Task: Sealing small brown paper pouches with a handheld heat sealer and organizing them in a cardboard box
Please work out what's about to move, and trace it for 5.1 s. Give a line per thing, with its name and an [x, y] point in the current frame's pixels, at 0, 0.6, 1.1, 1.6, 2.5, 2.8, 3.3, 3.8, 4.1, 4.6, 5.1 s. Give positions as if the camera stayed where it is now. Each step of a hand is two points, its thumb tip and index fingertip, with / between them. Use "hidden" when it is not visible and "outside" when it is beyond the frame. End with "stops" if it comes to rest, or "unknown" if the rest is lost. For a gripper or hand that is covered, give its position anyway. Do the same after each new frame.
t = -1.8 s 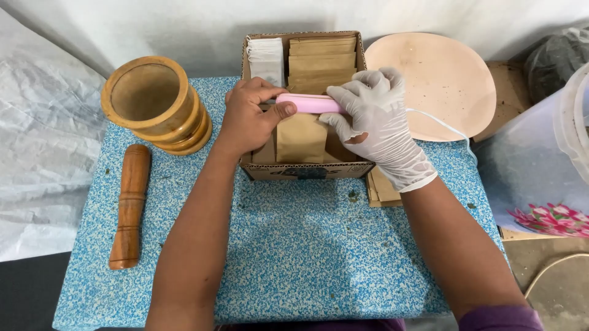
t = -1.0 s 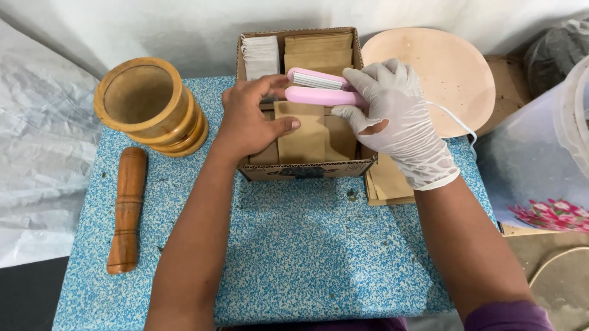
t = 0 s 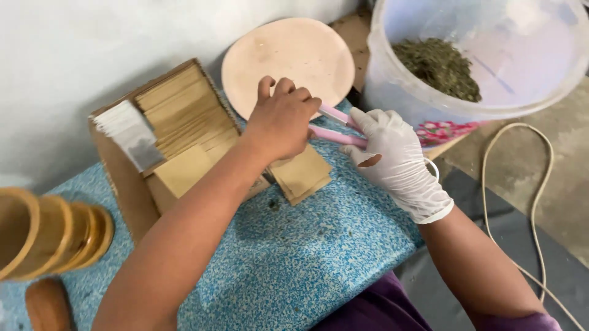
pink handheld heat sealer: [342, 129] [357, 140] stops
small brown paper pouch: [189, 175] [189, 175] [189, 175] [187, 184] [188, 171] [200, 184] [200, 182] [201, 180] [208, 180] [207, 179] [206, 171]
left hand: [307, 130]/[318, 107] [329, 140]/[334, 124] [272, 140]/[267, 110] [174, 196]/[144, 172] [167, 186]/[156, 178] [175, 177]/[177, 177] [201, 203]/[170, 171] [200, 195]/[170, 176] [196, 191]/[172, 133] [174, 171]/[166, 145] [205, 187]/[156, 127]
right hand: [344, 153]/[353, 114] [350, 159]/[369, 134] [298, 137]/[306, 115] [197, 171]/[187, 153] [188, 154]/[164, 125] [209, 164]/[184, 139] [214, 169]/[213, 156] [228, 170]/[217, 154] [228, 182]/[202, 137] [219, 151]/[207, 135] [227, 174]/[181, 113]

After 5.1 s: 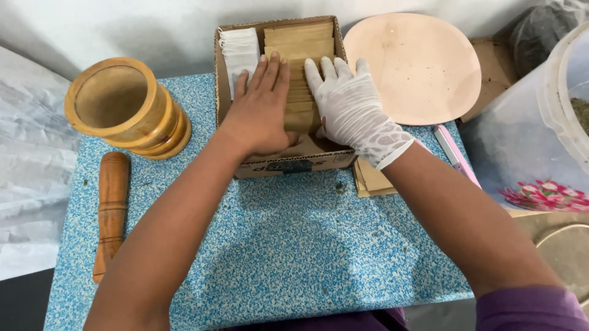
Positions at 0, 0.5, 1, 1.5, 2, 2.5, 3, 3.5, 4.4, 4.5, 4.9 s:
small brown paper pouch: [302, 124] [303, 122] [301, 121] [303, 124] [303, 122] [303, 131] [315, 128] stops
white filled tea bag: [241, 65] [241, 65] [241, 65] [241, 65] [241, 65] [241, 65] [241, 65] [241, 65] [240, 50] [239, 43] [296, 78]
left hand: [300, 137]/[287, 61] [301, 124]/[287, 69] [298, 129]/[285, 63] [296, 129]/[288, 66] [298, 116]/[289, 61] [294, 129]/[283, 64] [272, 117]/[255, 58] [238, 42]/[240, 40] [220, 30]/[220, 35] [222, 21]/[221, 29] [281, 69]/[280, 35]
right hand: [316, 136]/[310, 59] [321, 131]/[311, 59] [317, 134]/[311, 61] [319, 143]/[314, 59] [314, 116]/[312, 60] [309, 130]/[308, 59] [295, 128]/[294, 64] [272, 91]/[269, 45] [260, 51]/[247, 2] [259, 43]/outside [313, 69]/[297, 29]

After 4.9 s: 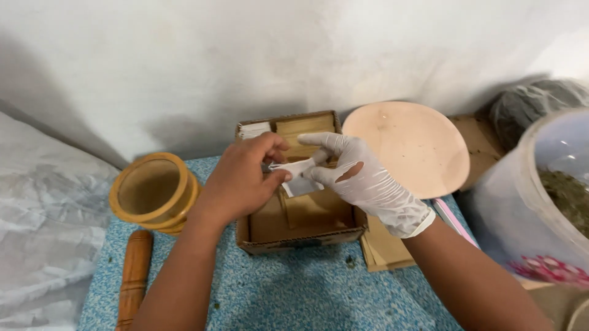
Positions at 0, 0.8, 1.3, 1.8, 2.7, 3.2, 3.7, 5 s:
pink handheld heat sealer: [454, 223] [454, 223] [447, 238] [441, 254] [409, 199] [321, 164] [324, 169] [340, 170]
white filled tea bag: [300, 177] [311, 213] [310, 214] [310, 214] [310, 214] [310, 214] [310, 214] [298, 204]
left hand: [287, 176]/[286, 149] [302, 205]/[298, 191] [387, 217]/[388, 193] [448, 268]/[475, 214] [398, 230]/[419, 189] [291, 221]/[286, 210] [298, 215]/[294, 217] [287, 192]/[283, 196]
right hand: [313, 173]/[299, 141] [324, 200]/[310, 168] [412, 214]/[407, 184] [457, 268]/[474, 232] [417, 236]/[436, 190] [330, 196]/[324, 167] [329, 195]/[324, 171] [344, 193]/[336, 167]

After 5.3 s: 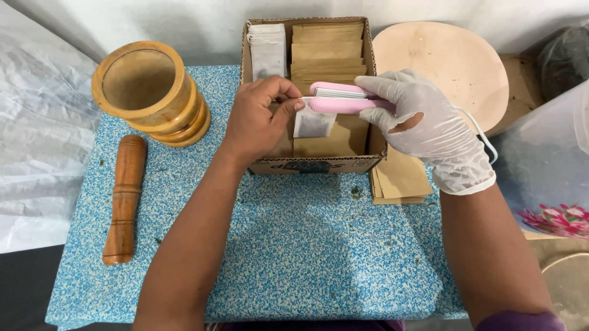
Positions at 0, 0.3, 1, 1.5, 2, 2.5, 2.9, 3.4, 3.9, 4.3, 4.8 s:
pink handheld heat sealer: [354, 99] [354, 98] [346, 102] [344, 102] [341, 100] [334, 92] stops
white filled tea bag: [314, 120] [316, 117] [319, 120] [319, 120] [317, 119] [309, 110] [305, 111] stops
left hand: [303, 100]/[298, 102] [306, 107]/[298, 91] [307, 115]/[295, 91] [306, 116]/[305, 94] [306, 114]/[303, 92] [311, 107]/[297, 70] [303, 98]/[292, 79] [299, 97]/[288, 78] [295, 97]/[286, 76] [296, 92]/[294, 74] [299, 96]/[297, 79]
right hand: [365, 111]/[359, 80] [366, 108]/[358, 82] [359, 113]/[353, 83] [356, 113]/[349, 84] [356, 111]/[347, 84] [345, 101]/[336, 73] [335, 102]/[331, 74] [325, 111]/[331, 62] [326, 111]/[329, 67] [327, 116]/[328, 64] [325, 118]/[329, 66]

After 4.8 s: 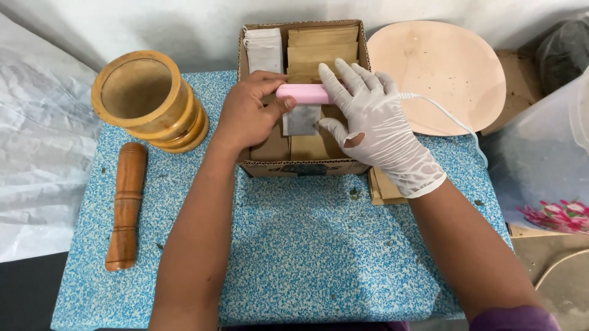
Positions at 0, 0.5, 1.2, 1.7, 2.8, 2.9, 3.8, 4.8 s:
right hand: [322, 120]/[324, 69] [315, 128]/[323, 69] [314, 129]/[322, 69] [314, 130]/[322, 69] [319, 132]/[322, 67] stops

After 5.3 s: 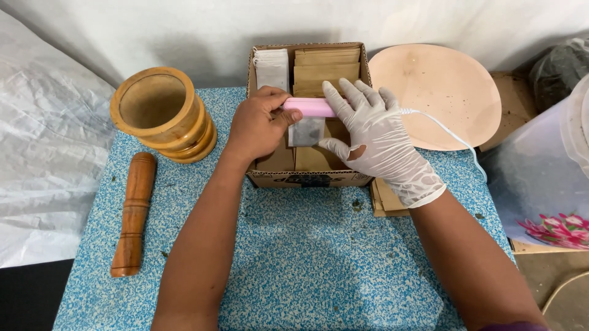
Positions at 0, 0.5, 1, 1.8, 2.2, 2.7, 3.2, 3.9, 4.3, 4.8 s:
right hand: [323, 145]/[325, 86] [322, 146]/[325, 85] [322, 146]/[325, 86] [323, 146]/[325, 86] [323, 146]/[324, 86] [323, 146]/[324, 85] [322, 147]/[325, 86] [322, 148]/[325, 87] [324, 147]/[324, 86] [310, 137]/[317, 84]

